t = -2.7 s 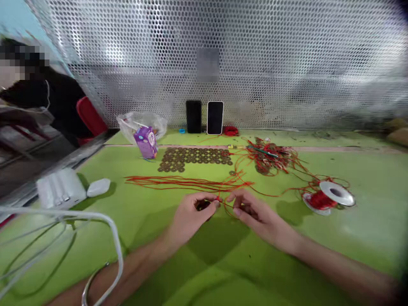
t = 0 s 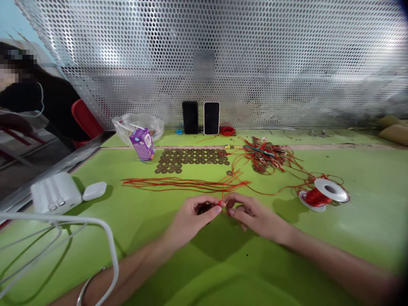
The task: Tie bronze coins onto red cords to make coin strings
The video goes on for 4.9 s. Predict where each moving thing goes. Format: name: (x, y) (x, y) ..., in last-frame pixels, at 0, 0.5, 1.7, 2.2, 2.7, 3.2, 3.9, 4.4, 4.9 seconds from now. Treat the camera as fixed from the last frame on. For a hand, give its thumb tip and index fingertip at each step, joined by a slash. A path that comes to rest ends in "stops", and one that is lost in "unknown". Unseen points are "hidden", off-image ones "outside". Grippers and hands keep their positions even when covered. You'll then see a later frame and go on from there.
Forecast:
bronze coin cluster on red cord: (207, 208) (210, 214) (209, 211) (209, 212) (209, 212) (211, 211) (207, 200) stops
left hand: (223, 209)/(223, 208) (224, 215)/(229, 219) (221, 211)/(221, 211) (221, 213)/(221, 216) (222, 212)/(221, 213) (221, 214)/(221, 214) (216, 203)/(216, 201) stops
right hand: (227, 212)/(222, 211) (224, 213)/(226, 214) (225, 214)/(227, 215) (222, 217)/(227, 219) (225, 211)/(228, 212) (223, 213)/(228, 213) (222, 199)/(222, 197) (224, 199)/(224, 202) (221, 203)/(221, 203)

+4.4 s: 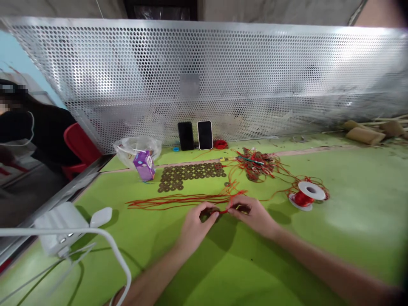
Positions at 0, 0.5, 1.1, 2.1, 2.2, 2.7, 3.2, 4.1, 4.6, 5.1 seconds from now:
bronze coin cluster on red cord: (209, 212) (210, 213) (212, 217) (216, 227) stops
left hand: (218, 213)/(219, 213) (219, 212)/(219, 212) (222, 215)/(221, 219) (225, 228)/(225, 230) (225, 227)/(226, 230) (225, 226)/(226, 229) (224, 223)/(224, 225) (224, 223)/(226, 223) (223, 223)/(223, 225) (223, 224)/(224, 227)
right hand: (227, 210)/(227, 213) (225, 213)/(225, 214) (222, 222)/(227, 217) (226, 233)/(233, 224) (226, 232)/(234, 224) (226, 230)/(235, 226) (227, 224)/(233, 222) (227, 224)/(233, 222) (227, 229)/(234, 225) (228, 229)/(234, 226)

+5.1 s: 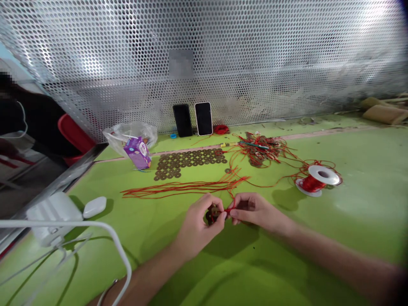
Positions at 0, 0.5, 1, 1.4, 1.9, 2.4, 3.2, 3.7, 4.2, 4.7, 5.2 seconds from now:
bronze coin cluster on red cord: (214, 214) (214, 214) (216, 213) (215, 213) (215, 213) (217, 213) (217, 211) (220, 209) (227, 211) stops
left hand: (222, 213)/(222, 216) (222, 213)/(222, 215) (223, 213)/(225, 213) (223, 212)/(227, 213) (222, 212)/(223, 212) (223, 212)/(227, 211) (221, 210)/(229, 207) (222, 209)/(230, 205) (227, 216)/(232, 202) (226, 227)/(236, 214) (225, 216)/(228, 215)
right hand: (227, 219)/(233, 214) (228, 216)/(233, 215) (228, 218)/(234, 213) (229, 218)/(235, 213) (230, 213)/(235, 211) (229, 215)/(234, 211) (231, 210)/(232, 206) (230, 208)/(235, 205) (236, 212)/(233, 212) (237, 208)/(240, 206) (240, 214)/(244, 212)

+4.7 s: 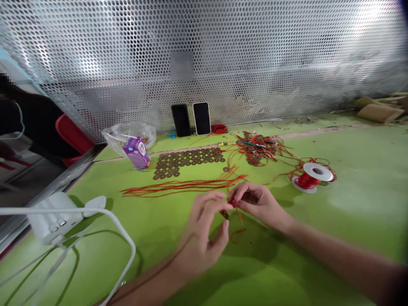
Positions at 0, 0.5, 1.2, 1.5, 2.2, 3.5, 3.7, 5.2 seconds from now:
bronze coin cluster on red cord: (226, 211) (224, 210) (222, 211) (222, 210) (223, 222) (184, 231) (194, 233) (219, 231)
left hand: (223, 223)/(232, 210) (222, 212)/(225, 211) (222, 214)/(226, 210) (223, 215)/(230, 210) (233, 212)/(230, 215) (181, 206)/(181, 211) (198, 212)/(195, 212) (231, 222)/(232, 218)
right hand: (234, 205)/(237, 203) (237, 210)/(241, 208) (238, 211)/(240, 209) (239, 211)/(240, 210) (232, 207)/(230, 204) (247, 206)/(238, 198) (262, 186)/(253, 175) (249, 245)/(237, 210)

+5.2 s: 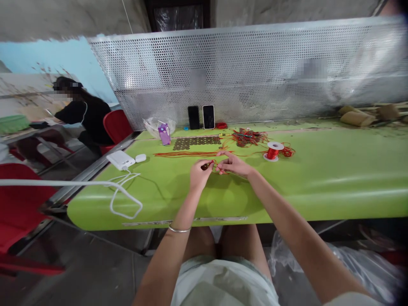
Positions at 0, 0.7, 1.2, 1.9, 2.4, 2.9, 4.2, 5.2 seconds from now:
left hand: (214, 164)/(215, 163) (214, 164)/(215, 163) (215, 166)/(217, 165) (215, 166)/(217, 166) (217, 171)/(219, 170) (217, 169)/(218, 170) (208, 160)/(209, 161) (216, 165)/(218, 161)
right hand: (219, 166)/(217, 157) (217, 167)/(216, 158) (218, 167)/(215, 160) (238, 144)/(238, 144) (262, 135)/(261, 136) (242, 142)/(241, 133) (216, 174)/(221, 176) (218, 162)/(214, 160)

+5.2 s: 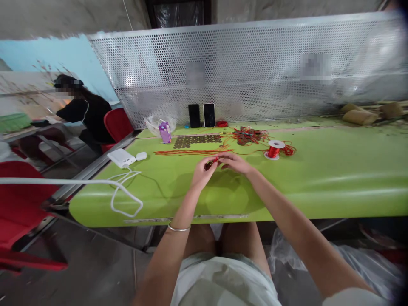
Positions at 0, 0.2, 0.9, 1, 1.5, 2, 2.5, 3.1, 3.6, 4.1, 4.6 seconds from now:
bronze coin cluster on red cord: (209, 165) (209, 165) (209, 163) (209, 164) (208, 163) (209, 163) (210, 163) (218, 171) stops
left hand: (217, 163)/(218, 159) (217, 165)/(220, 161) (216, 164)/(216, 162) (217, 164)/(217, 162) (218, 162)/(215, 160) (219, 163)/(217, 161) (218, 163)/(218, 161) (220, 160)/(217, 160) (213, 157)/(210, 161) stops
right hand: (218, 160)/(214, 158) (219, 158)/(218, 161) (218, 163)/(218, 162) (218, 163)/(220, 163) (220, 162)/(220, 161) (221, 163)/(220, 160) (221, 163)/(220, 160) (220, 163)/(218, 158) (223, 156)/(223, 155) (222, 157)/(220, 155) (214, 168)/(212, 158)

